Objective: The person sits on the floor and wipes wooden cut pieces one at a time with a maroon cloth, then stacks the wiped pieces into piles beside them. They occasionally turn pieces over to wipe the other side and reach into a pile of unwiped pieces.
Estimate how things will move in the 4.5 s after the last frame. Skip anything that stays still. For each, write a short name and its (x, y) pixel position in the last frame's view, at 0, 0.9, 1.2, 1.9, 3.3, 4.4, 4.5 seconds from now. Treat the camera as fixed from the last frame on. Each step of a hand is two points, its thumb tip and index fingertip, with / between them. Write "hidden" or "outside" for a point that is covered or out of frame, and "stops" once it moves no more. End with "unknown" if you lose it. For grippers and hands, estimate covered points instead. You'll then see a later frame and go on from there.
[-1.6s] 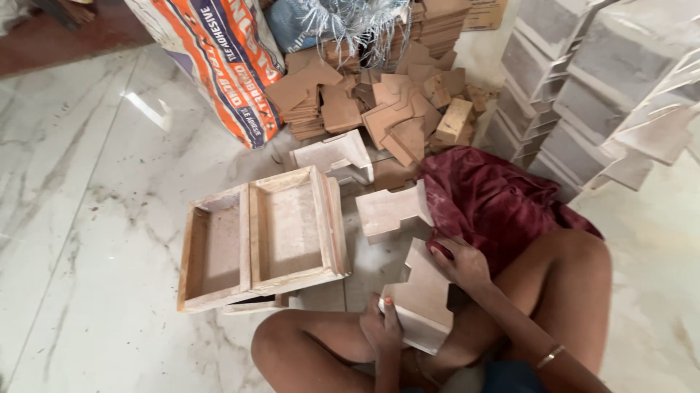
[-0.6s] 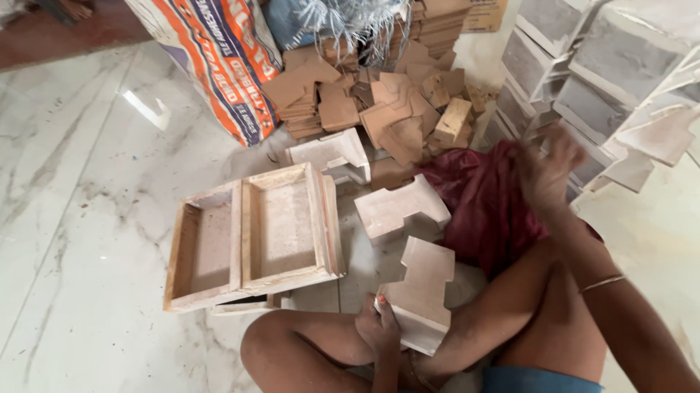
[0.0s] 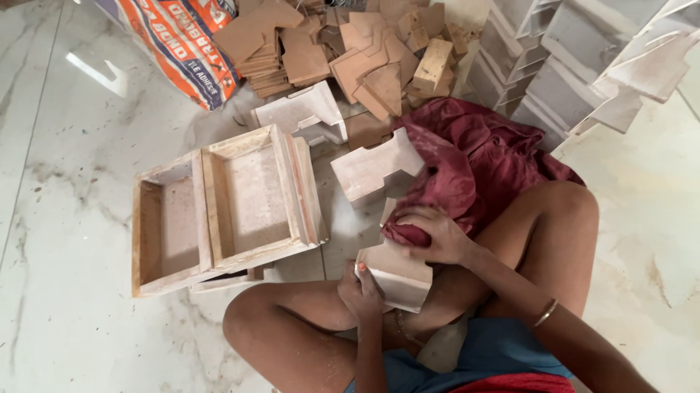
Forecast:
pale notched U-shaped wooden piece: (396, 269) (398, 258) (396, 258) (400, 256) (402, 251) (398, 269) (398, 267)
left hand: (362, 261)/(365, 269) (362, 262)/(363, 268) (362, 262)/(364, 267) (364, 260)/(366, 272) (367, 259)/(370, 267) (372, 262)/(376, 256) (372, 261)/(375, 257)
right hand: (407, 243)/(403, 222) (413, 227)/(405, 216) (411, 222)/(409, 211) (416, 213)/(412, 201) (435, 236)/(424, 217) (389, 277)/(372, 252) (391, 275)/(373, 250)

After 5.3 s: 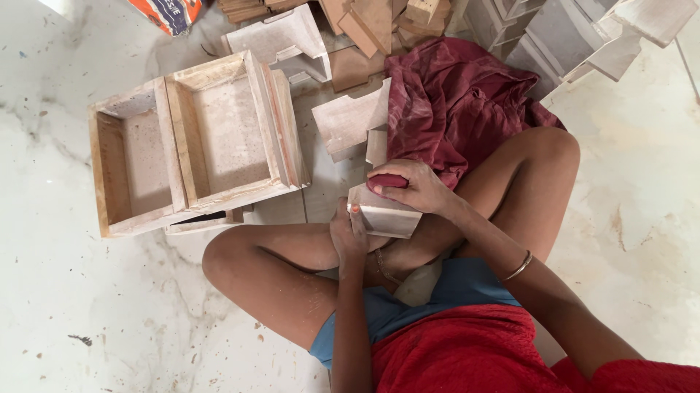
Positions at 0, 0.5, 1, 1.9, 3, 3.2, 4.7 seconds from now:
pale notched U-shaped wooden piece: (384, 203) (384, 204) (382, 207) (382, 205) (388, 189) (381, 204) (383, 212)
right hand: (378, 192)/(372, 176) (379, 191)/(373, 176) (376, 193)/(374, 169) (376, 185)/(375, 169) (373, 145)/(379, 128) (365, 179)/(368, 161) (385, 201)/(386, 189)

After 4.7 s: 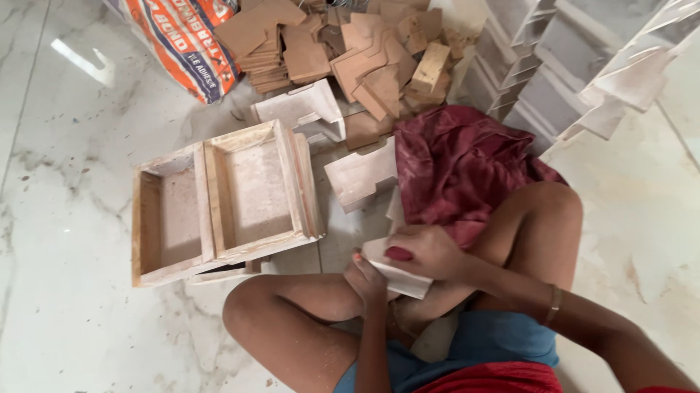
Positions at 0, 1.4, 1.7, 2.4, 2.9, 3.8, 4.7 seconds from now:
pale notched U-shaped wooden piece: (396, 262) (307, 212) (198, 158) (288, 159) (381, 318) (370, 321) (368, 318)
pale notched U-shaped wooden piece: (362, 172) (362, 172) (362, 172) (362, 172) (383, 164) (418, 117) (366, 131)
maroon cloth: (464, 169) (478, 157) (491, 155) (489, 153) (476, 161) stops
left hand: (357, 251)/(364, 250) (226, 290)/(239, 276) (123, 221)/(156, 231) (231, 236)/(213, 231) (285, 339)/(292, 342) (291, 338)/(300, 346) (290, 341)/(299, 350)
right hand: (398, 251)/(398, 240) (427, 174)/(433, 160) (421, 179)/(426, 167) (427, 183)/(435, 169) (389, 207)/(355, 162) (390, 169)/(447, 113) (360, 165)/(408, 109)

